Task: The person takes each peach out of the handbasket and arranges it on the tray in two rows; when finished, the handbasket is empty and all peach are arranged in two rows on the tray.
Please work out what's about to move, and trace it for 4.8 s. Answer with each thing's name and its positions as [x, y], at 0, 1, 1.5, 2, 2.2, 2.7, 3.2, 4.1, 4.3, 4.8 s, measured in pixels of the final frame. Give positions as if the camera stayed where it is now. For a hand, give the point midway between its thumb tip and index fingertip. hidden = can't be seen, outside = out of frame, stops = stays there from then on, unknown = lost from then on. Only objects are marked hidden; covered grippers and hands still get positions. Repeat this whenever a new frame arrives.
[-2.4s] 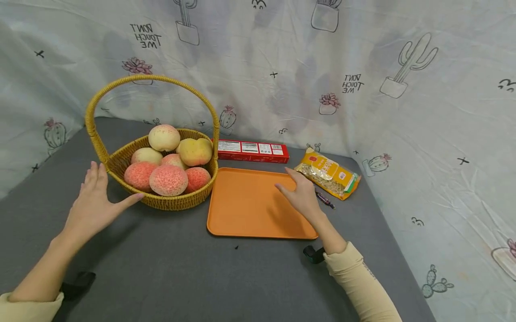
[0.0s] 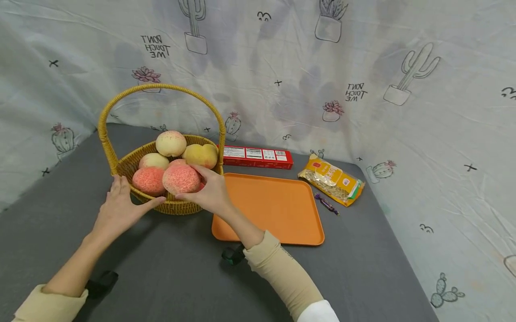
pink speckled peach: [181, 180] [222, 167] [237, 166] [240, 168] [240, 170] [236, 176] [232, 176] stops
right hand: [177, 180] [220, 166] [236, 164] [237, 167] [237, 169] [233, 175] [229, 174] [231, 174] [231, 173] [223, 160]

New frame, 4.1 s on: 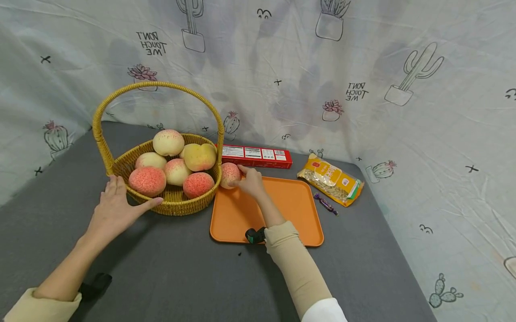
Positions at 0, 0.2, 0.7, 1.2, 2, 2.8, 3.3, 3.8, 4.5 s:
yellow peach: [199, 157] [199, 157] [199, 157] [199, 157] [194, 156] [192, 151] [199, 150] [218, 153] [244, 162]
right hand: [230, 173] [230, 173] [221, 160] [192, 155] [190, 154] [187, 151] [195, 151] [215, 154] [241, 161]

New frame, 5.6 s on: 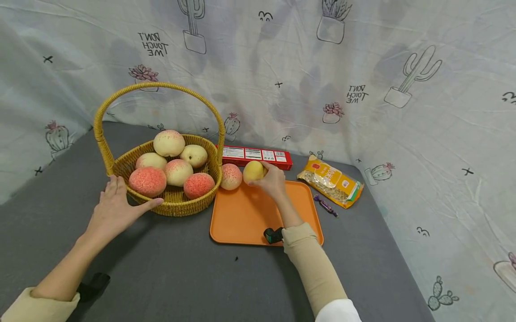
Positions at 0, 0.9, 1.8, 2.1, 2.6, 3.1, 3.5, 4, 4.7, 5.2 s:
right hand: [251, 172] [258, 173] [257, 177] [257, 177] [256, 180] [255, 178] [237, 165] [194, 176] [190, 191] [188, 181]

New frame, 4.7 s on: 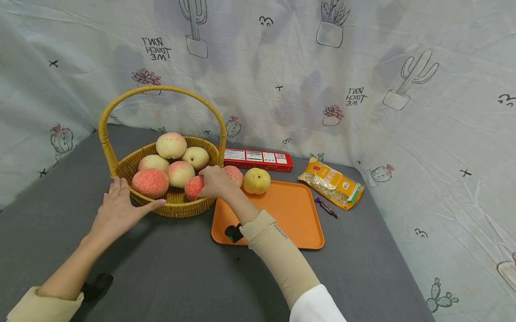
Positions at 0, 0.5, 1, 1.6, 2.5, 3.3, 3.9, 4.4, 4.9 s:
red peach: [196, 188] [194, 184] [198, 172] [219, 165] [254, 166] [283, 175] [281, 182] stops
right hand: [192, 192] [190, 182] [194, 170] [218, 165] [254, 165] [284, 174] [282, 182] [282, 181] [275, 166]

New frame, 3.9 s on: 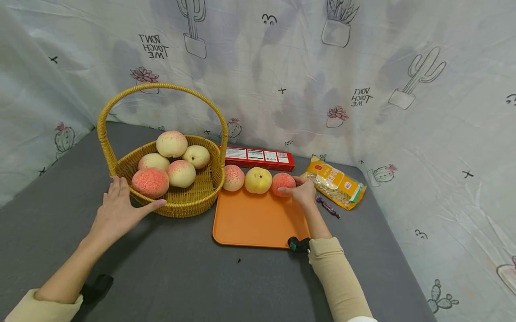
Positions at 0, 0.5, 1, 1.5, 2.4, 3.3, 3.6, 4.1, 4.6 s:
red and cream peach: [150, 182] [150, 182] [150, 182] [150, 182] [151, 183] [153, 176] [165, 170] [189, 164] [216, 167]
right hand: [283, 183] [284, 182] [277, 168] [218, 172] [158, 178] [162, 172] [168, 167] [193, 163] [222, 166]

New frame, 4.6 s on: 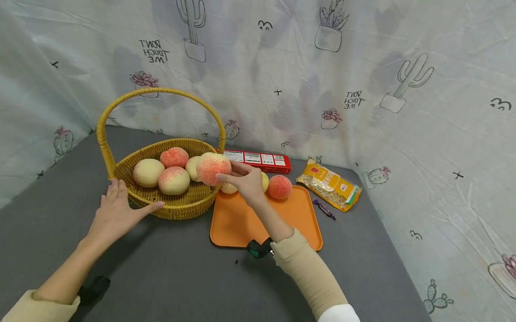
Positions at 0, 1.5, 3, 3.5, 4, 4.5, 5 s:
red and cream peach: [214, 169] [293, 176] [304, 188] stops
right hand: [219, 167] [299, 176] [309, 188] [307, 187] [307, 182] [284, 176] [244, 178]

